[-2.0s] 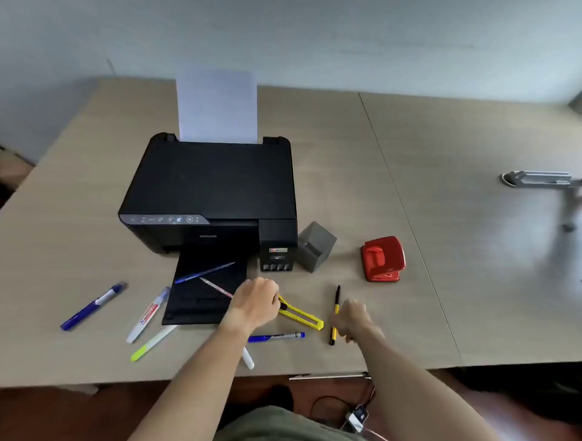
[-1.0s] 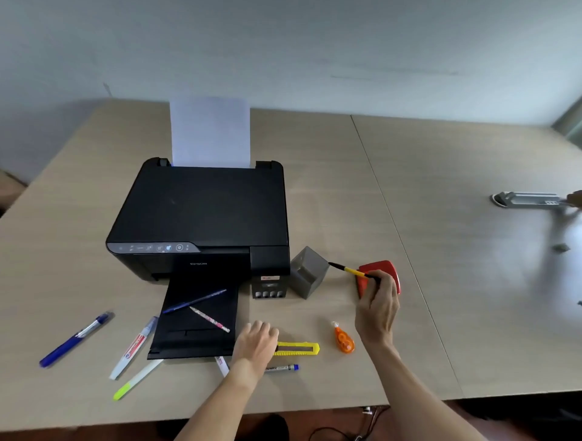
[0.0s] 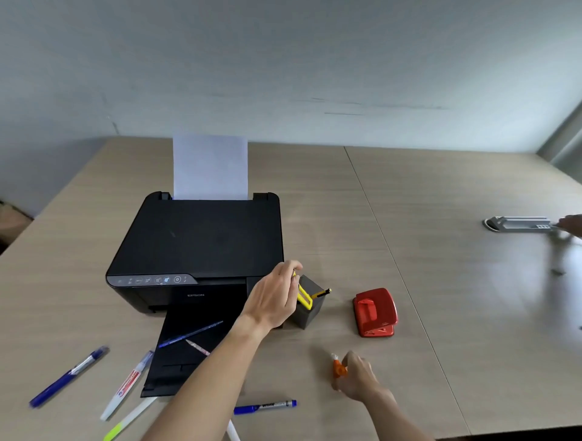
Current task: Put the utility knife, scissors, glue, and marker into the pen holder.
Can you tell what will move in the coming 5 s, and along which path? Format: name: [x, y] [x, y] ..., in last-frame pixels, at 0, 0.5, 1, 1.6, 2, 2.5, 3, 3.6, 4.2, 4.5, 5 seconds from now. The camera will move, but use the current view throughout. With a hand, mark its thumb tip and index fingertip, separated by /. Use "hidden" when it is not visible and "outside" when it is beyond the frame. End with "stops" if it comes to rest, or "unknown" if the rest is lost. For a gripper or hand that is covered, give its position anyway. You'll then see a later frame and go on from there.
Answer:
orange correction tape: [339, 367] [352, 340] [343, 297] [312, 297] [298, 293] stops
slim blue marker: [266, 406] [266, 406] [266, 406] [266, 406] [292, 385] [296, 284] [316, 289] stops
white pen with red-orange cap: [232, 430] [232, 430] [232, 430] [232, 430] [232, 430] [232, 430] [232, 430] [155, 421] [297, 365] [341, 305] hidden
white highlighter with neon yellow cap: [129, 419] [129, 419] [129, 419] [129, 419] [129, 419] [129, 419] [129, 419] [128, 419] [262, 392] [301, 301] [305, 296]
left hand: [296, 274]/[299, 267] [296, 305]/[302, 291] [292, 306]/[296, 307] [249, 409]/[240, 395] [268, 394]/[265, 389] [288, 282]/[290, 281] [260, 326]/[266, 325] outside/[117, 435] [245, 392]/[245, 394] [287, 304]/[290, 306] [297, 274]/[291, 278]
right hand: [335, 386]/[344, 373] [346, 346]/[352, 343] [342, 298]/[341, 298] [313, 299]/[310, 291] [343, 320]/[334, 317] [366, 376]/[354, 375] [322, 387]/[322, 396] [220, 440]/[230, 431] [337, 379]/[335, 385] [369, 318]/[364, 321] [350, 308]/[340, 285]

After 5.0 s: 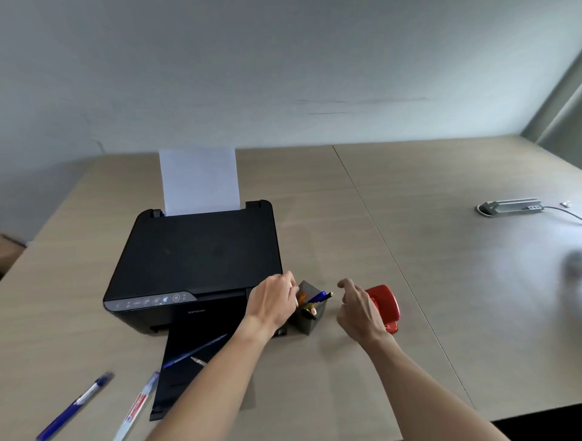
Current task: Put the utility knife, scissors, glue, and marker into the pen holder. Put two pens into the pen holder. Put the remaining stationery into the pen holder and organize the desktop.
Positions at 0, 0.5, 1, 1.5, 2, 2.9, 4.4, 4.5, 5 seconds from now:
thin blue ballpoint pen: [195, 350] [195, 350] [195, 350] [209, 351] [266, 354] [303, 283] stops
pink patterned pencil: [200, 362] [200, 362] [196, 367] [216, 356] [326, 352] hidden hidden hidden hidden
thick blue marker: [75, 406] [75, 406] [75, 406] [75, 406] [75, 406] [75, 406] [71, 407] [66, 406] [174, 352]
white glue pen with red label: [136, 406] [136, 406] [136, 406] [136, 406] [136, 406] [136, 406] [111, 412] [103, 400] [209, 358]
left hand: [295, 281]/[290, 285] [271, 320]/[271, 327] [162, 401]/[158, 382] [177, 394]/[174, 381] [255, 340]/[258, 342] [283, 273]/[289, 273] outside/[38, 427] outside/[33, 420] [143, 363]/[151, 361]
right hand: [351, 310]/[340, 287] [333, 350]/[335, 358] [211, 370]/[221, 357] [236, 357]/[242, 355] [341, 344]/[339, 347] [345, 287]/[340, 291] [117, 408]/[115, 404] [108, 402]/[109, 397] [207, 360]/[203, 357]

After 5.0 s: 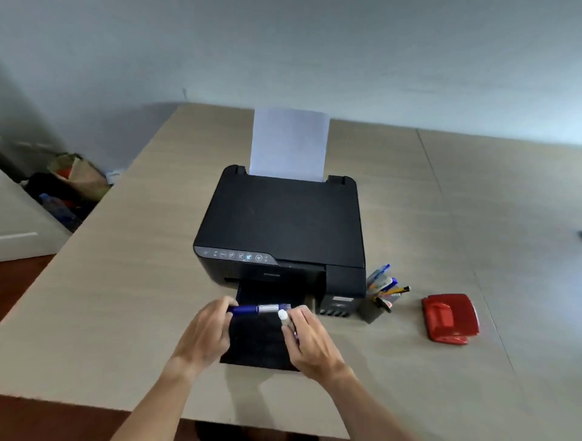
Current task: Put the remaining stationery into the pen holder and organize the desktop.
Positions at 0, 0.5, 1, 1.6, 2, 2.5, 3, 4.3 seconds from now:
yellow and black pen: [397, 291] [397, 291] [397, 291] [397, 291] [397, 285] [398, 279] [386, 231] [379, 208]
thick blue marker: [255, 309] [374, 257] [381, 273] [380, 282] hidden hidden hidden hidden
white glue pen with red label: [288, 324] [429, 288] [421, 283] [389, 282] [390, 273] [387, 277] [378, 235] [370, 211]
gray pen holder: [376, 303] [376, 303] [376, 303] [383, 304] [388, 300] [376, 289] [375, 246] [369, 222]
red hole punch: [450, 318] [450, 318] [450, 318] [450, 318] [450, 318] [450, 318] [441, 324] [405, 251]
left hand: [228, 312]/[235, 312] [356, 252]/[362, 249] [381, 272]/[382, 268] [381, 293]/[371, 285] [388, 312]/[403, 291] [380, 307]/[411, 276] [385, 260]/[399, 229] [378, 234]/[391, 203]
right hand: [287, 325]/[283, 321] [425, 292]/[433, 283] [415, 287]/[423, 279] [385, 315]/[412, 286] [418, 333]/[420, 296] [468, 322]/[468, 299] [473, 316]/[467, 294] [419, 237]/[436, 243]

